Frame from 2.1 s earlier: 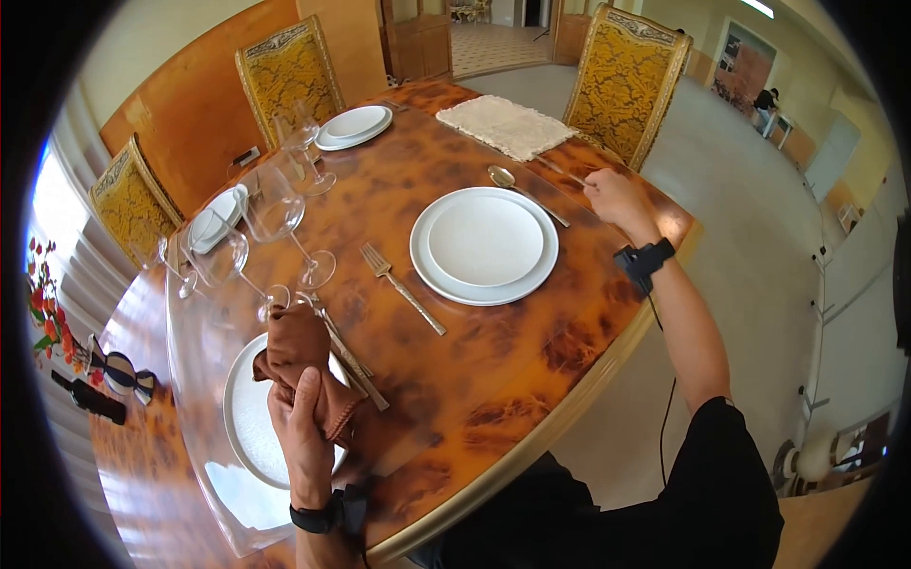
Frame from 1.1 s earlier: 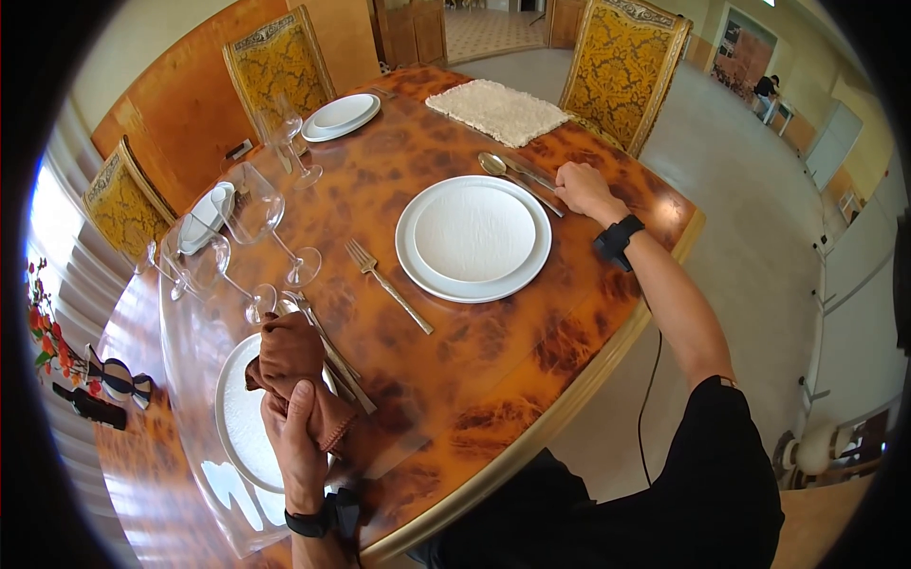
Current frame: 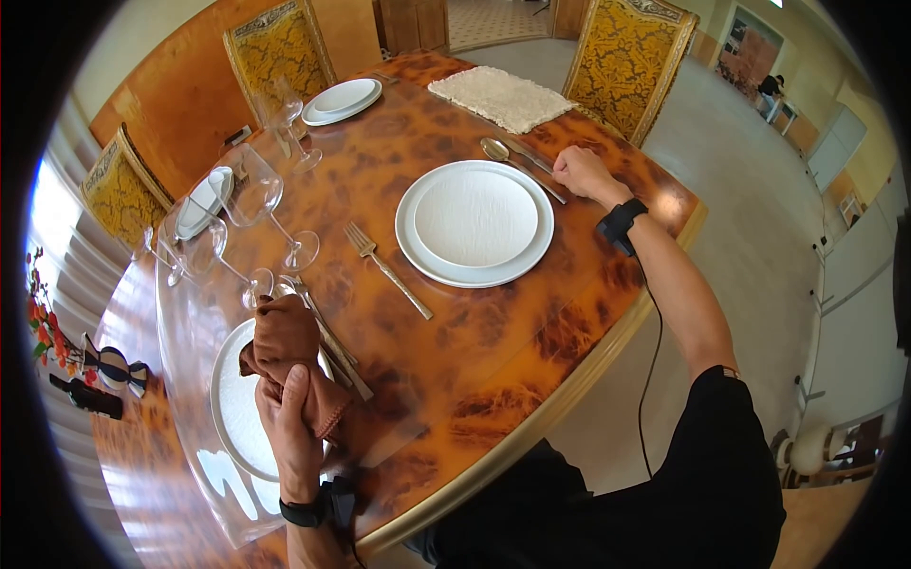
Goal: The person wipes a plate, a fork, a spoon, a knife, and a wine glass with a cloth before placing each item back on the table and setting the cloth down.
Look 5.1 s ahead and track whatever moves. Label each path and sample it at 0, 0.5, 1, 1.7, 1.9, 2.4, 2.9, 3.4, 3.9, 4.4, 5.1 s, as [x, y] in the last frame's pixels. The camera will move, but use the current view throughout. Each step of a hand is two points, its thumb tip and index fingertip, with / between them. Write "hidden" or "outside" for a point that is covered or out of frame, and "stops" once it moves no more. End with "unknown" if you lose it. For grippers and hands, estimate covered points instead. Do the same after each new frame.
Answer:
brown cloth: [289, 351] [291, 352] [290, 352] [294, 350] [295, 351] [290, 357] [287, 339] [351, 273] [354, 271] [339, 285] [226, 433]
large white plate: [260, 398] [260, 398] [260, 398] [260, 398] [260, 398] [260, 398] [260, 398] [260, 398] [288, 396] [303, 393] [209, 428]
left hand: [293, 367]/[298, 359] [298, 369]/[299, 355] [296, 370]/[298, 356] [299, 368]/[302, 355] [300, 366]/[307, 356] [300, 363]/[316, 365] [339, 388]/[324, 370] [214, 409]/[209, 398] [242, 406]/[241, 391] [262, 391]/[262, 375] [172, 406]/[193, 400]
right hand: [558, 175]/[563, 179] [542, 180]/[555, 182] [550, 194]/[559, 196] [566, 181]/[572, 188] [564, 181]/[573, 188] [565, 174]/[572, 171] [283, 355]/[269, 308] [353, 221]/[330, 239] [353, 223]/[338, 234] [331, 242]/[325, 242] [265, 455]/[240, 450]

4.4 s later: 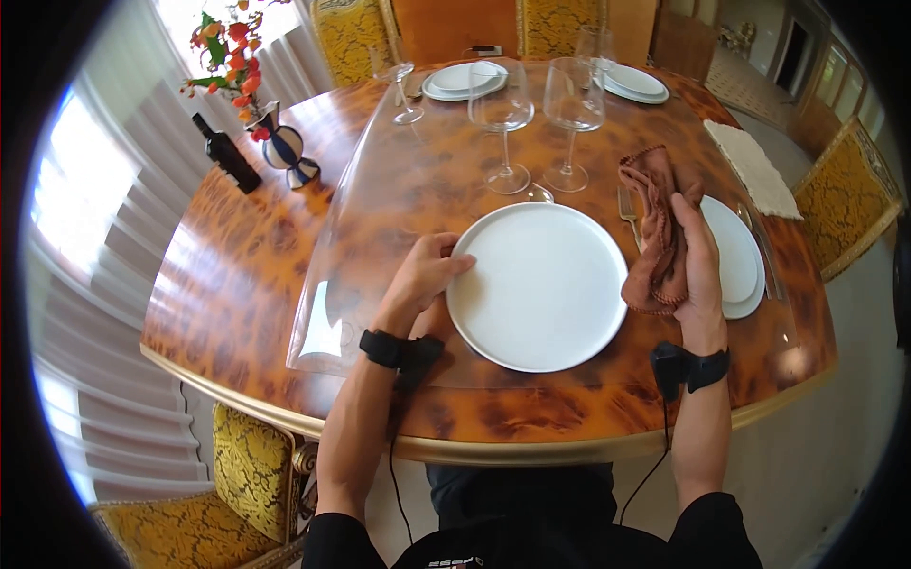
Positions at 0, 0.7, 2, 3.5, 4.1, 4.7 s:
brown cloth: [656, 228] [457, 266] [609, 244] [548, 232] [480, 245] [590, 259]
large white plate: [537, 286] [461, 249] [362, 267] [380, 290] stops
small textured white plate: hidden hidden [523, 299] [531, 268] [504, 253] [394, 230]
left hand: [475, 258]/[478, 246] [390, 206]/[414, 217] [288, 270]/[299, 260] [482, 207]/[493, 214] [430, 206]/[465, 190] [312, 214]/[332, 200]
right hand: [680, 195]/[664, 190] [482, 312]/[460, 290] [608, 239]/[602, 209] [551, 257]/[554, 201] [490, 293]/[472, 258] [596, 273]/[585, 246]

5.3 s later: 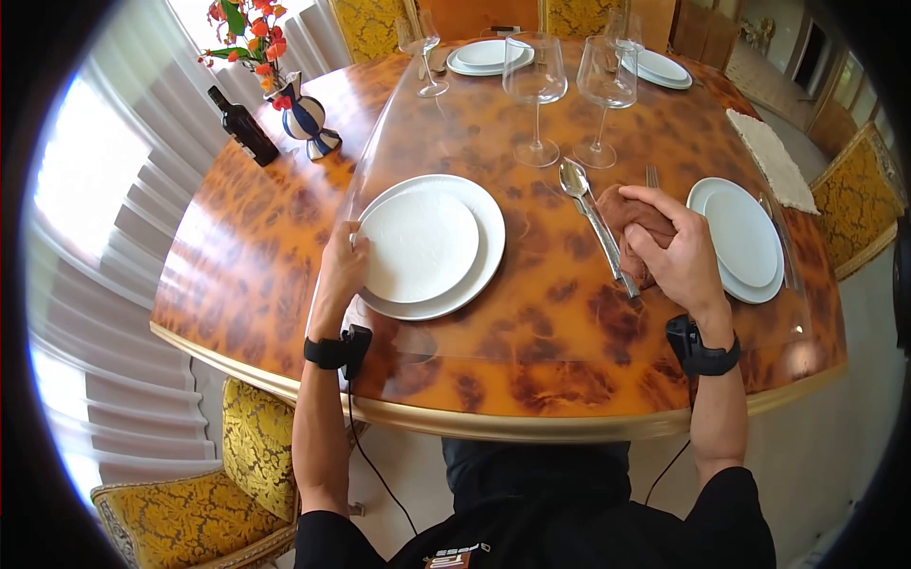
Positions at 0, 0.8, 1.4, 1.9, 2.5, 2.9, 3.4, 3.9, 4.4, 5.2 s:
brown cloth: [632, 228] [621, 241] [630, 235] [645, 227] [704, 199] [704, 204] [687, 211] [691, 206] [679, 152] [638, 186]
large white plate: [430, 248] [430, 248] [417, 250] [448, 244] stops
small textured white plate: [417, 245] [423, 242] [441, 239] stops
gold fork: [599, 228] [599, 228] [599, 228] [599, 228] [599, 228] [599, 228] [590, 230] [597, 195] [622, 200] [585, 169]
left hand: [362, 236]/[359, 230] [365, 236]/[361, 220] [351, 269]/[353, 255] [371, 266]/[369, 251] [524, 222]/[512, 208] [605, 222]/[598, 221] [598, 224]/[580, 221] [599, 217]/[586, 232] [598, 228]/[594, 232] [559, 203]/[570, 217]
right hand: [638, 228]/[628, 199] [624, 239]/[612, 210] [634, 231]/[624, 202] [646, 223]/[640, 195] [739, 183]/[709, 167] [734, 182]/[709, 166] [719, 187]/[693, 171] [718, 186]/[698, 165] [670, 168]/[674, 141] [674, 143]/[635, 137]

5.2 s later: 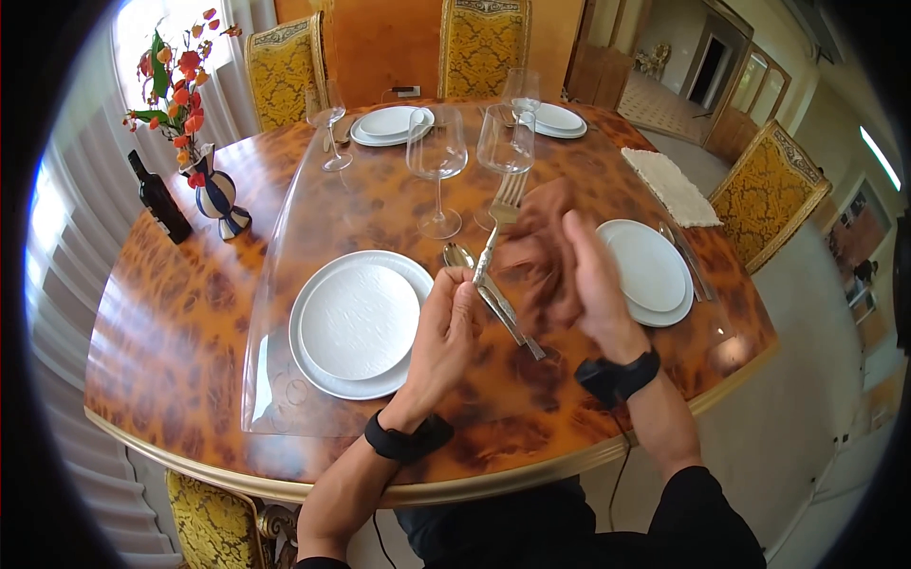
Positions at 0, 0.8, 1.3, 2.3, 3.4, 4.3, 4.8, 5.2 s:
brown cloth: [541, 253] [561, 285] [576, 183] [597, 200] [553, 252] [555, 254] stops
gold fork: [490, 245] [525, 262] [509, 266] [504, 261] [277, 329] stops
left hand: [468, 282]/[479, 292] [491, 297]/[499, 314] [489, 300]/[497, 313] [485, 298]/[495, 311] [277, 347]/[270, 342] [278, 336]/[275, 333] [276, 334]/[265, 325] [493, 348]/[486, 316]
right hand: [572, 209]/[535, 207] [590, 230]/[561, 220] [560, 219]/[555, 196] [608, 216]/[618, 176] [566, 255]/[566, 220] unknown

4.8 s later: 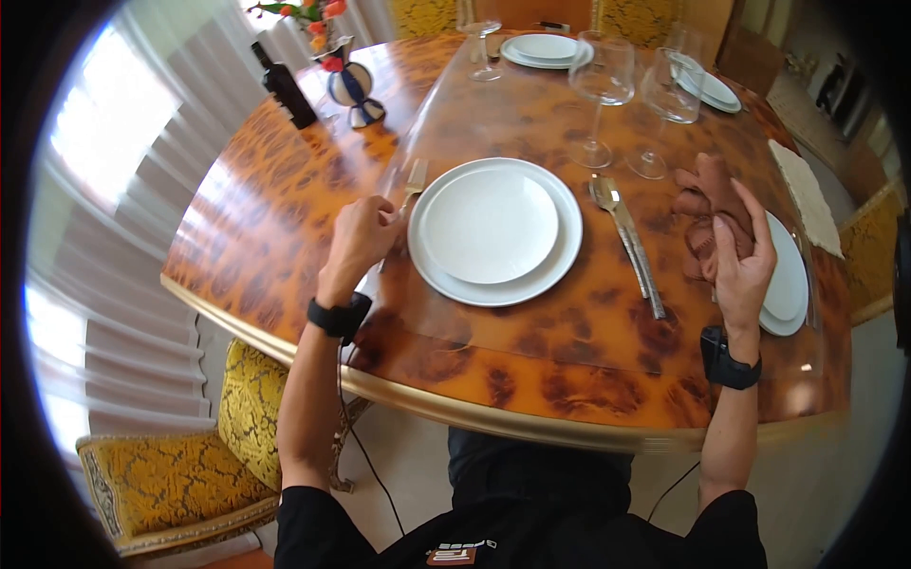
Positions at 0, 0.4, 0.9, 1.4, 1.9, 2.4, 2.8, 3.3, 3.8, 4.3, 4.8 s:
brown cloth: [712, 213] [716, 211] [722, 216] [722, 214] [728, 217] [725, 204] [659, 197] [701, 175] [646, 237] [680, 169] [729, 219]
gold spoon: [622, 236] [622, 236] [639, 227] [665, 230] [658, 227] [665, 191] [635, 198] [636, 193] [648, 199] [648, 228] [612, 227]
left hand: [394, 220]/[385, 210] [624, 290]/[626, 254] [643, 257]/[645, 240] [659, 260]/[658, 249] [668, 255]/[639, 207] [661, 222]/[667, 223] [623, 228]/[627, 225] [625, 226]/[632, 235] [633, 230]/[631, 255] [639, 246]/[640, 267] [614, 246]/[611, 226]
right hand: [720, 219]/[730, 182] [726, 219]/[733, 187] [728, 221]/[739, 188] [728, 221]/[741, 188] [731, 227]/[744, 191] [716, 226]/[733, 187] [666, 231]/[659, 195] [721, 154]/[703, 142] [661, 230]/[640, 204] [693, 206]/[676, 172] [737, 214]/[736, 187]

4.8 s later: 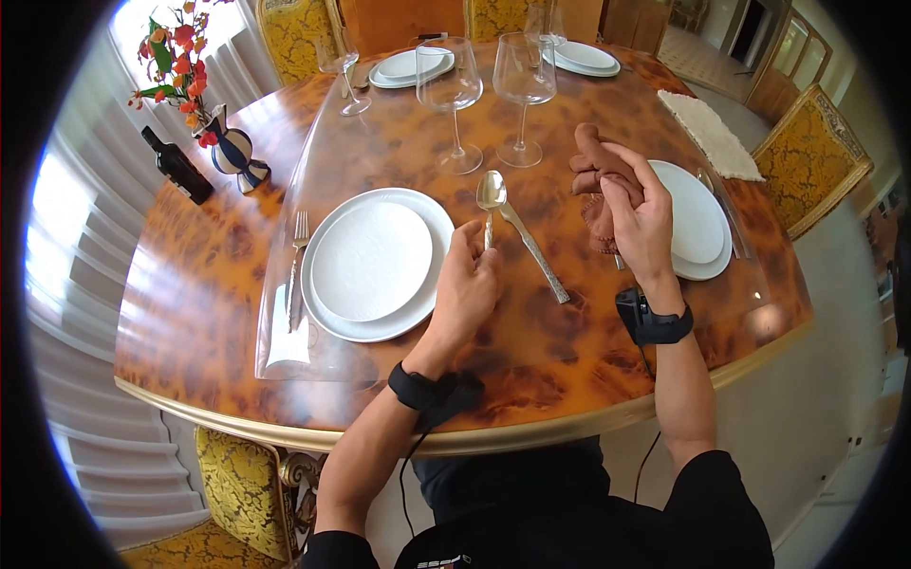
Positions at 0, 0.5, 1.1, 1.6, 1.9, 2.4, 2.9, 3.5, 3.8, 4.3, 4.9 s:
brown cloth: [601, 185] [601, 189] [604, 190] [603, 189] [604, 189] [602, 189] [601, 187] [602, 189] [604, 189] [597, 166] [649, 125]
gold spoon: [488, 228] [478, 244] stops
gold table knife: [531, 245] [531, 245] [531, 245] [531, 245] [530, 241] [531, 243] [550, 230] [548, 224] [559, 225] [556, 163] [567, 169]
left hand: [490, 248]/[485, 228] [498, 277]/[487, 260] [491, 258]/[484, 248] [550, 253]/[524, 250] [552, 255]/[528, 245] [547, 244]/[523, 246] [562, 264]/[552, 258] [560, 249]/[540, 237] [569, 251]/[556, 252] [533, 206]/[536, 220] [524, 214]/[546, 237]
right hand: [608, 177]/[601, 149] [607, 184]/[600, 158] [607, 187]/[601, 158] [606, 185]/[600, 156] [606, 188]/[600, 159] [605, 189]/[600, 158] [606, 189]/[602, 158] [603, 188]/[599, 157] [606, 187]/[602, 156] [591, 196]/[603, 158] [651, 110]/[643, 101]

